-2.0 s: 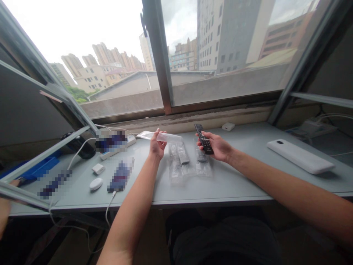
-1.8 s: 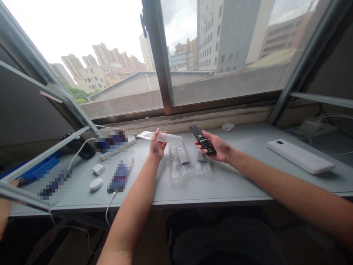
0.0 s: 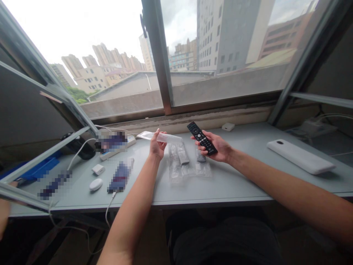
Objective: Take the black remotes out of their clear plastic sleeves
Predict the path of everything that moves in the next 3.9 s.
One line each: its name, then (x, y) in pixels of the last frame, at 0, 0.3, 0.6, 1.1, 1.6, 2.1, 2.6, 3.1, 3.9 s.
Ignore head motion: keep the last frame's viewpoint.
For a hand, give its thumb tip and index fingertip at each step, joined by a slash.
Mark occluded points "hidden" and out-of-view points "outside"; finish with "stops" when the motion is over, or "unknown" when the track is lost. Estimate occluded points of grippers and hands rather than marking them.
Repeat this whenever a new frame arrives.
black remote control: (202, 139) (203, 138) (201, 137) (200, 141) (198, 138) (201, 136) (194, 140) (193, 145) (193, 145)
right hand: (201, 133)/(195, 136) (202, 133)/(198, 136) (203, 132)/(195, 135) (199, 136)/(196, 138) (199, 133)/(193, 137) (195, 144)/(195, 133) (192, 147)/(189, 134) (194, 140)/(190, 138) (194, 144)/(191, 142)

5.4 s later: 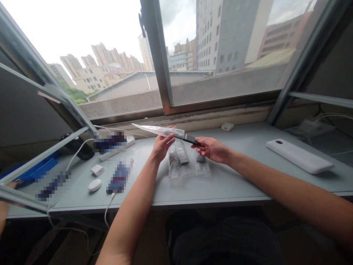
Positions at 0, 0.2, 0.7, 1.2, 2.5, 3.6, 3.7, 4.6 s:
black remote control: (185, 138) (183, 137) (183, 136) (182, 136) (181, 136) (178, 137) (176, 137) (173, 138)
clear plastic sleeve: (159, 130) (166, 132) (170, 129) (170, 131) (173, 133) (175, 136) (176, 137) (178, 139)
left hand: (174, 134)/(170, 127) (179, 139)/(177, 130) (173, 134)/(172, 129) (173, 134)/(173, 128) (175, 135)/(175, 130) (178, 138)/(179, 134) (179, 140)/(181, 136) (182, 142)/(183, 135)
right hand: (196, 140)/(196, 141) (195, 141)/(192, 142) (196, 140)/(194, 141) (196, 141)/(194, 142) (195, 140)/(193, 141) (192, 146)/(189, 146) (192, 147)/(189, 147) (192, 145)/(190, 149)

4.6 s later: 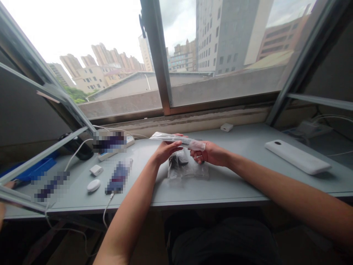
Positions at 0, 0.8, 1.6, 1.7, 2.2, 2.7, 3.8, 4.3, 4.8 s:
black remote control: (172, 138) (170, 137) (167, 134) (163, 130) (165, 151) (168, 158) (173, 157) stops
clear plastic sleeve: (178, 139) (176, 137) (168, 134) (165, 132) (166, 154) (168, 161) (172, 160) stops
black remote control: (200, 160) (200, 160) (200, 160) (200, 160) (200, 160) (200, 160) (196, 148) (197, 142) (196, 137)
clear plastic sleeve: (201, 165) (201, 165) (201, 165) (201, 165) (201, 165) (201, 165) (199, 153) (198, 142) (197, 138)
left hand: (182, 142)/(183, 135) (173, 133)/(173, 132) (171, 134)/(171, 132) (170, 131)/(168, 132) (168, 138)/(166, 138) (170, 146)/(166, 137) (186, 144)/(184, 142) (179, 145)/(183, 141) (180, 139)/(181, 137)
right hand: (191, 145)/(190, 150) (192, 143)/(191, 147) (194, 139)/(194, 144) (194, 139)/(193, 145) (192, 146)/(192, 152) (192, 150)/(191, 152) (194, 149)/(197, 137) (200, 145)/(199, 141) (194, 141)/(196, 140)

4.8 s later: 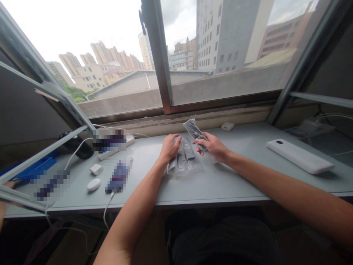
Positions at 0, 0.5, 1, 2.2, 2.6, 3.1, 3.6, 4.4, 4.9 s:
black remote control: (198, 135) (192, 149) (191, 148) (191, 149) (192, 151) (193, 150) (192, 149) (201, 148) (199, 150)
clear plastic sleeve: (199, 137) (198, 153) (193, 149) (188, 146) (187, 141) (185, 139) (181, 134) (164, 133) (177, 136)
left hand: (180, 138)/(182, 136) (179, 131)/(186, 137) (172, 127)/(180, 132) (176, 130)/(184, 135) (177, 131)/(183, 133) (179, 132)/(185, 134) (175, 130)/(181, 132) (160, 131)/(161, 132) (176, 133)/(177, 131)
right hand: (195, 140)/(196, 139) (189, 152)/(190, 152) (189, 153)/(191, 156) (189, 153)/(189, 155) (188, 153)/(188, 154) (188, 152)/(190, 154) (188, 154)/(189, 156) (190, 146)/(189, 148) (190, 149)/(184, 151)

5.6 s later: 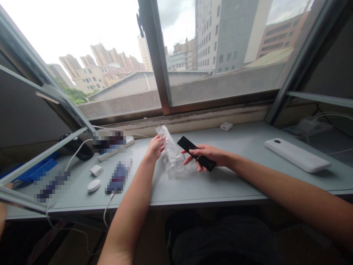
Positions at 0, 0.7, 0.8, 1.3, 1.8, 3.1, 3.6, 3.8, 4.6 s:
black remote control: (196, 153) (200, 141) (200, 140) (201, 138) (200, 137) (200, 140) (202, 137) stops
clear plastic sleeve: (169, 145) (152, 158) (154, 160) (147, 156) stops
left hand: (167, 138)/(166, 135) (155, 145)/(151, 138) (156, 144)/(151, 137) (157, 148)/(159, 146) (159, 142)/(158, 136) (175, 142)/(175, 140) stops
right hand: (189, 151)/(182, 153) (199, 134)/(195, 137) (201, 132)/(194, 137) (201, 133)/(198, 136) (201, 133)/(194, 136) (197, 135)/(195, 137) (203, 132)/(195, 136) (200, 133)/(198, 136) (201, 133)/(199, 135)

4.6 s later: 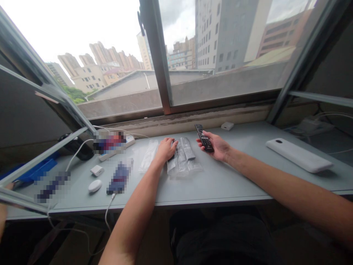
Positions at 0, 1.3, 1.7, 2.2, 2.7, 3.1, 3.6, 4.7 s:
black remote control: (204, 138) (201, 136) (197, 136) (198, 142) (193, 143) (201, 139) (197, 147) (201, 156)
black remote in clear sleeve: (188, 149) (188, 149) (188, 149) (188, 149) (188, 149) (188, 149) (188, 149) (195, 148)
right hand: (202, 133)/(200, 136) (203, 133)/(198, 136) (198, 133)/(192, 136) (194, 149)/(192, 138) (193, 149)/(188, 135) (199, 136)/(196, 128) (195, 148)/(192, 143) (194, 143)/(196, 143)

